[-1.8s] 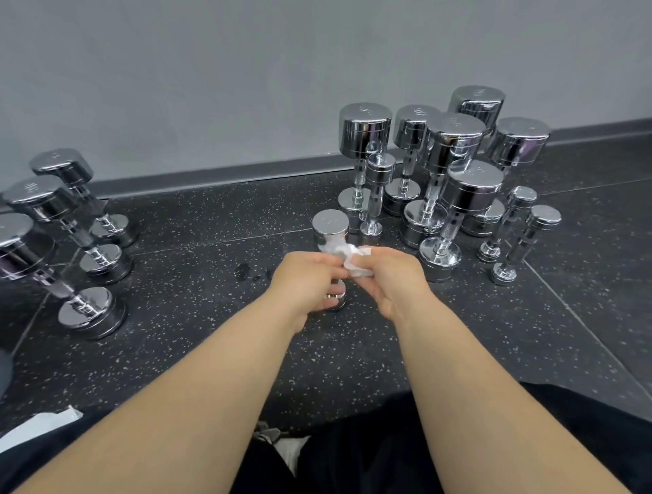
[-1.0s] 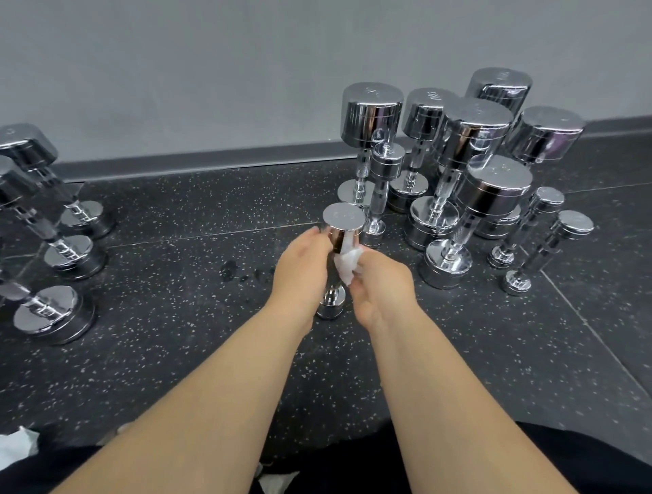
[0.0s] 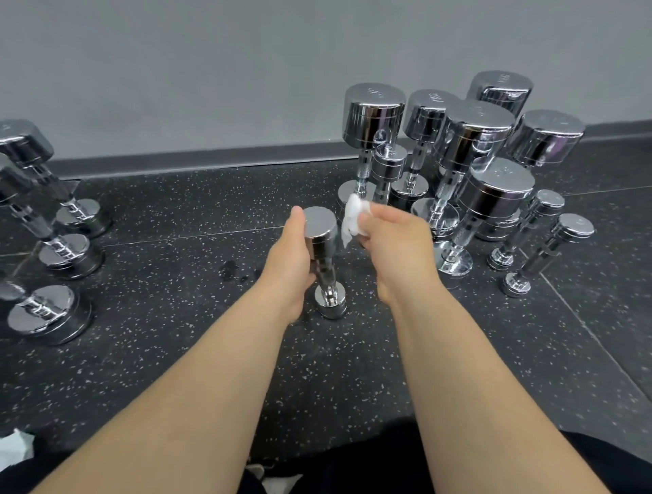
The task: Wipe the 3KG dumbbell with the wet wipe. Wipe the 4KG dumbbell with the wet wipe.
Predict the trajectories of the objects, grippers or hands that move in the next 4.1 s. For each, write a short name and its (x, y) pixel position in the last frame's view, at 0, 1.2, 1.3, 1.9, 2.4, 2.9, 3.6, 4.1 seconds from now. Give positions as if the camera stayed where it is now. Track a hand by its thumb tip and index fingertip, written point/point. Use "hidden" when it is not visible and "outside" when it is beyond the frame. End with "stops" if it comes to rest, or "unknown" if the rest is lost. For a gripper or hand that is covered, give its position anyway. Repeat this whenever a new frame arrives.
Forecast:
small chrome 3KG dumbbell: (325, 265) (337, 264) (338, 264) (344, 263) (400, 230) (408, 220) stops
chrome 4KG dumbbell: (10, 289) (10, 289) (10, 289) (10, 289) (10, 289) (10, 289) outside outside
white wet wipe: (354, 217) (333, 211) (323, 220) (340, 203) (390, 193) (311, 212) hidden hidden
left hand: (301, 206)/(331, 223) (342, 219)/(337, 208) (341, 219)/(332, 234) (334, 218)/(351, 206) (389, 205)/(409, 191) (310, 192)/(318, 208) outside outside
right hand: (355, 226)/(348, 207) (348, 204)/(332, 194) (353, 203)/(335, 196) (326, 251)/(346, 214) (385, 213)/(410, 179) (412, 208)/(449, 167) outside outside

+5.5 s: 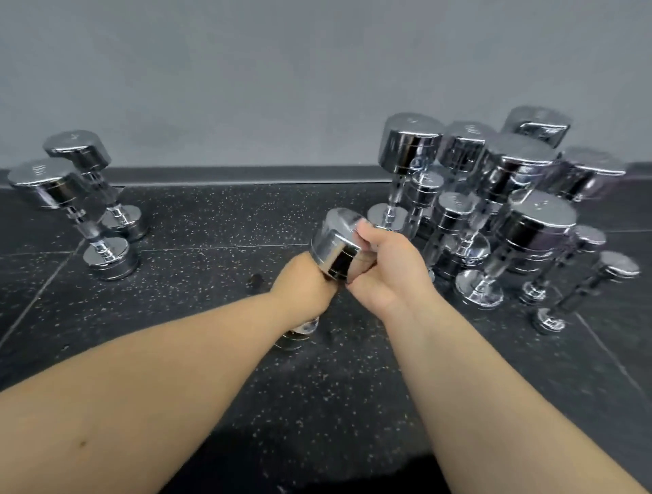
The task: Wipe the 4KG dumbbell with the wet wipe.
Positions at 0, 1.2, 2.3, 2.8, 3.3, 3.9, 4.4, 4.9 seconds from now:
chrome 4KG dumbbell: (318, 280) (318, 320) (294, 301) (295, 302) (301, 302) (311, 297) (310, 290) (318, 285)
white wet wipe: hidden (335, 267) (304, 233) (331, 256) (353, 224) (350, 223) (330, 228) (330, 223)
left hand: (331, 278)/(326, 282) (328, 283)/(335, 220) (353, 302)/(295, 218) (348, 307)/(312, 234) (296, 245)/(325, 244) (295, 228)/(325, 245) (302, 211)/(318, 206) (313, 219)/(320, 233)
right hand: (348, 232)/(343, 228) (346, 262)/(333, 237) (326, 259)/(314, 238) (349, 264)/(319, 262) (373, 236)/(328, 244) (346, 224)/(323, 241) (345, 213)/(314, 222) (352, 204)/(340, 207)

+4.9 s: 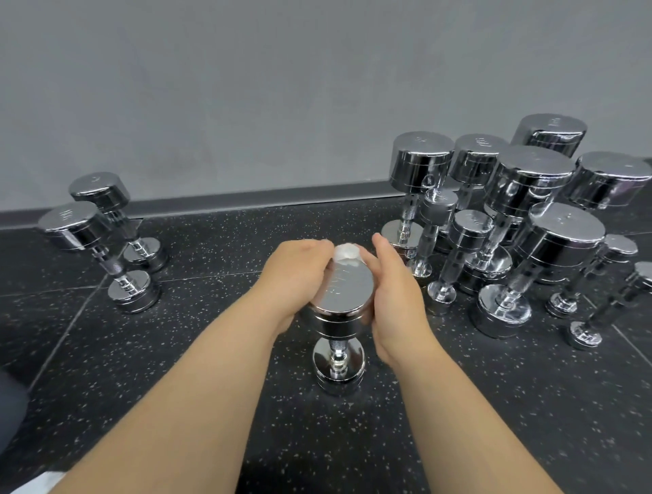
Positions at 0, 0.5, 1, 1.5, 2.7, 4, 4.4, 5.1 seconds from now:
chrome 4KG dumbbell: (340, 328) (339, 330) (340, 329) (339, 333) (337, 343) (338, 342) (338, 342) (339, 336)
white wet wipe: (345, 253) (303, 260) (318, 250) (338, 277) (313, 331) (349, 327) (379, 315) hidden
left hand: (328, 250)/(337, 264) (322, 265)/(333, 266) (313, 263)/(323, 268) (327, 254)/(337, 258) (292, 306)/(301, 287) (331, 342)/(312, 336) (296, 308)/(300, 276) (302, 277)/(320, 260)
right hand: (368, 235)/(355, 234) (376, 241)/(363, 238) (375, 241)/(365, 238) (364, 251)/(353, 251) (350, 312)/(361, 271) (369, 320)/(377, 314) (384, 314)/(390, 304) (365, 298)/(361, 286)

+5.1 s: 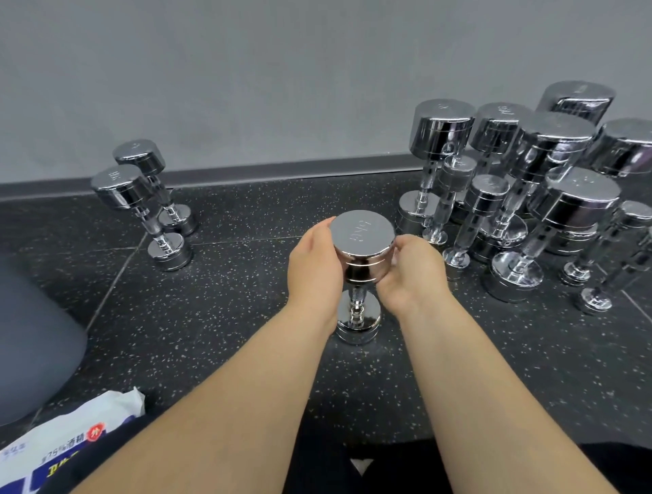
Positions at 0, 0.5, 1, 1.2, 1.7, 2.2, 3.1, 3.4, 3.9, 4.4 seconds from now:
white wet wipe: hidden hidden (378, 275) (376, 281) (326, 217) (335, 208) (352, 212) (388, 217) (375, 292) (360, 263)
left hand: (328, 227)/(344, 213) (323, 226)/(344, 212) (321, 228)/(352, 239) (359, 289)/(372, 277) (325, 223)/(331, 235) (341, 221)/(352, 235) (347, 206)/(358, 221) (323, 222)/(334, 236) (352, 305)/(363, 286) (322, 259)/(331, 251)
right hand: (384, 250)/(380, 238) (361, 210)/(351, 226) (377, 293)/(382, 285) (368, 296)/(365, 283) (397, 239)/(388, 238) (389, 217)/(372, 213) (385, 192)/(353, 206) (391, 222)/(381, 261) (357, 306)/(354, 287) (380, 267)/(374, 267)

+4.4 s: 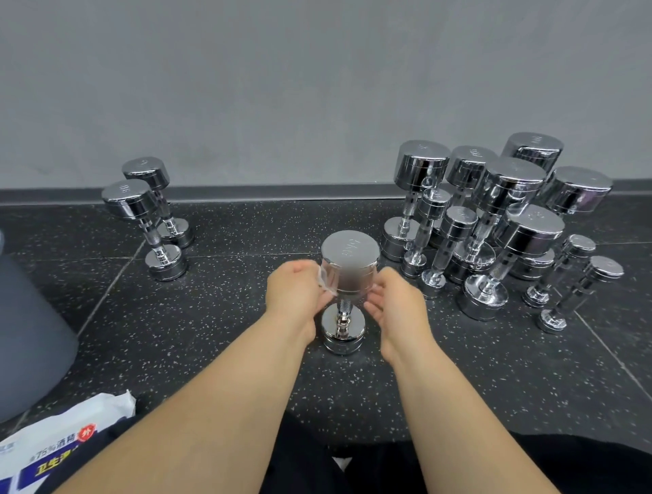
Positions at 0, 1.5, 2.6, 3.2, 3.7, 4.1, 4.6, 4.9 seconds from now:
chrome 4KG dumbbell: (346, 296) (316, 265) (273, 293) (278, 289) (283, 280) (286, 278) stops
white wet wipe: (348, 277) (272, 261) (287, 287) (296, 308) (296, 293) (297, 280) (297, 266) (289, 273)
left hand: (315, 272)/(324, 265) (262, 244)/(270, 235) (284, 298)/(299, 298) (291, 298)/(304, 296) (303, 286)/(312, 289) (306, 293)/(308, 293) (305, 283)/(310, 288) (287, 273)/(284, 258)
right hand: (366, 281)/(361, 280) (305, 262)/(304, 254) (320, 281)/(313, 295) (316, 274)/(316, 283) (325, 268)/(323, 277) (327, 268)/(329, 274) stops

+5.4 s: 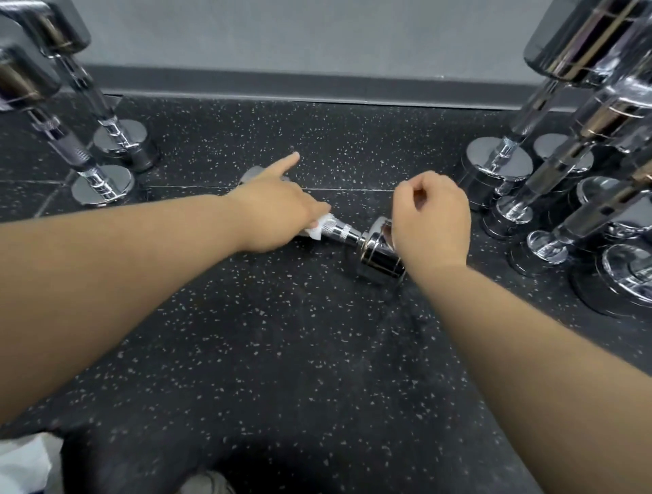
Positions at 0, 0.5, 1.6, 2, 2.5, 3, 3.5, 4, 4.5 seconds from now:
chrome 4KG dumbbell: (324, 224) (342, 198) (355, 174) (349, 188) (335, 208) (324, 235) (302, 266) (311, 263) (426, 240)
white wet wipe: (317, 228) (353, 206) (355, 191) (326, 196) (312, 213) (367, 224) (364, 263) (362, 239) (428, 177)
left hand: (286, 208)/(319, 209) (320, 198)/(350, 193) (347, 178)/(356, 174) (312, 175)/(321, 180) (295, 187)/(304, 209) (350, 220)/(354, 244) (406, 307)/(360, 270) (405, 284)/(360, 246) (531, 188)/(461, 194)
right hand: (407, 186)/(400, 202) (409, 173)/(404, 201) (414, 145)/(412, 173) (396, 171)/(384, 186) (388, 227)/(380, 188) (434, 265)/(431, 267) (404, 298)/(379, 302) (401, 263)/(368, 278) (494, 164)/(420, 195)

